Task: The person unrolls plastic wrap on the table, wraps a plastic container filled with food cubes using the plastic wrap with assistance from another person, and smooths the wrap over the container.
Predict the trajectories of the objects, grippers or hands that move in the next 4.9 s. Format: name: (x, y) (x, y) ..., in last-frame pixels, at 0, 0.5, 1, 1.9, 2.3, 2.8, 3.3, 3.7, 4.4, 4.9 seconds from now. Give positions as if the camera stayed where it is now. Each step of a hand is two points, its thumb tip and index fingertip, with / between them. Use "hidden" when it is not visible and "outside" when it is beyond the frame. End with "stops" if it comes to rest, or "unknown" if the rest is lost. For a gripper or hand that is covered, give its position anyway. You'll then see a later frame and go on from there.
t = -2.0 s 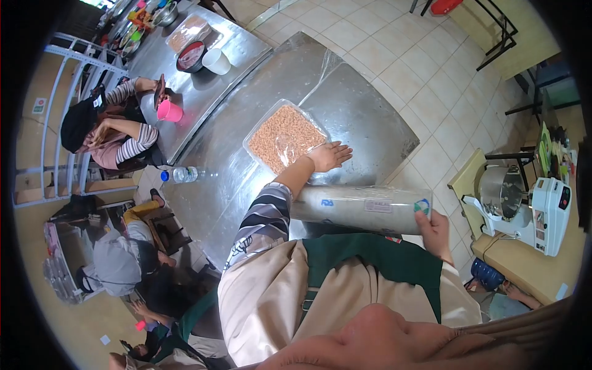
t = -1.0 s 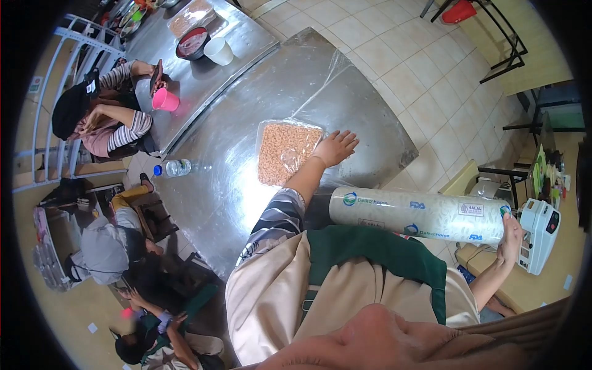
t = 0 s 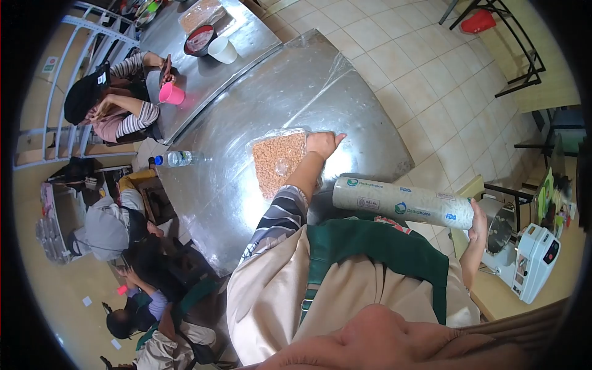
large roll of plastic wrap: (403, 203) (404, 191) (404, 185) (453, 185) (513, 164) (358, 50) (301, 46) (287, 53) (297, 40) (297, 40)
left hand: (345, 138)/(332, 140) (324, 116)/(327, 124) (343, 168)/(343, 167) (332, 174)/(336, 169) (339, 184)/(343, 173) (328, 209)/(326, 204) (312, 199)/(308, 195) (318, 195)/(314, 193) (317, 193)/(317, 191) (320, 196)/(321, 199)
right hand: (473, 199)/(466, 201) (476, 178)/(469, 182) (475, 165)/(470, 168) (520, 179)/(516, 180) (544, 146)/(550, 152) (385, 2)/(394, 2) (266, 14)/(280, 3) (255, 32)/(253, 16) (317, 139)/(316, 134) (317, 144)/(318, 147)

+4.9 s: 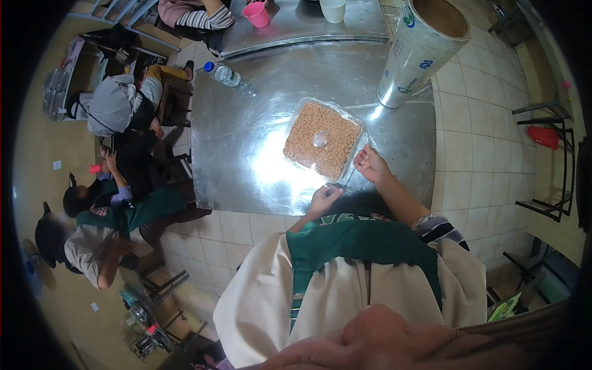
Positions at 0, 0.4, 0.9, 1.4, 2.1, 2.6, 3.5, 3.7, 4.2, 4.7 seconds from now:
clear square container of food cubes: (323, 140) (323, 140) (323, 140) (323, 139) (323, 140) (323, 139) (308, 146) stops
left hand: (340, 190)/(339, 193) (337, 194)/(334, 197) (330, 196)/(326, 198) (324, 184)/(322, 187) (324, 183)/(324, 180) (315, 178)/(317, 175) (277, 174)/(281, 175) (285, 173)/(285, 172) (287, 172)/(294, 172) (284, 174)/(285, 171)
right hand: (365, 144)/(365, 147) (364, 135)/(363, 140) (365, 131)/(363, 132) (364, 128)/(363, 128) (381, 129)/(380, 129) (361, 107)/(359, 107) (352, 131)/(351, 135) (347, 134)/(347, 135) (346, 137)/(344, 137) (335, 127)/(336, 121)

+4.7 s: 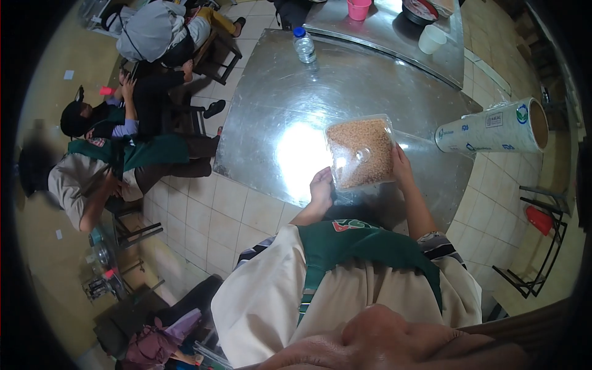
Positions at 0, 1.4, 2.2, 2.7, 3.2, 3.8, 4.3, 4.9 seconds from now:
clear square container of food cubes: (361, 153) (359, 153) (328, 148) (318, 155) (313, 158) (310, 159) (308, 158) (305, 161)
left hand: (328, 172)/(328, 168) (316, 152)/(327, 152) (292, 147)/(306, 144) (291, 141)/(292, 134) (287, 137)/(287, 128) (301, 147)/(296, 124) (281, 142)/(275, 127) (262, 149)/(272, 149)
right hand: (394, 148)/(394, 142) (399, 167)/(387, 162) (385, 156)/(383, 151) (356, 161)/(365, 154) (352, 157)/(353, 151) (324, 146)/(328, 127) (323, 146)/(328, 127) (278, 145)/(282, 130)

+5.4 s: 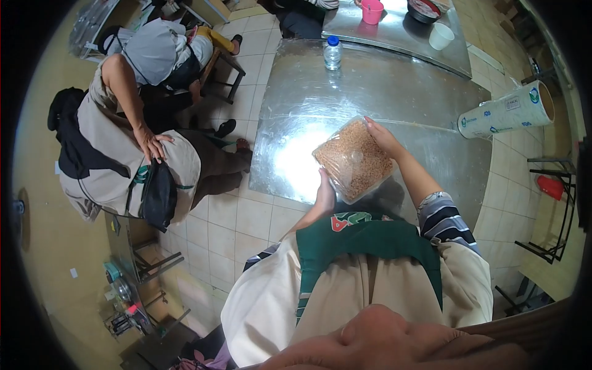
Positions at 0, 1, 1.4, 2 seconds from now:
clear square container of food cubes: (355, 159) (353, 169) (353, 158) (353, 173)
left hand: (320, 170)/(333, 164) (328, 184)/(325, 177) (312, 152)/(313, 151) (328, 180)/(326, 175)
right hand: (369, 125)/(365, 118) (385, 175)/(378, 170) (380, 143)/(382, 130) (377, 171)/(377, 159)

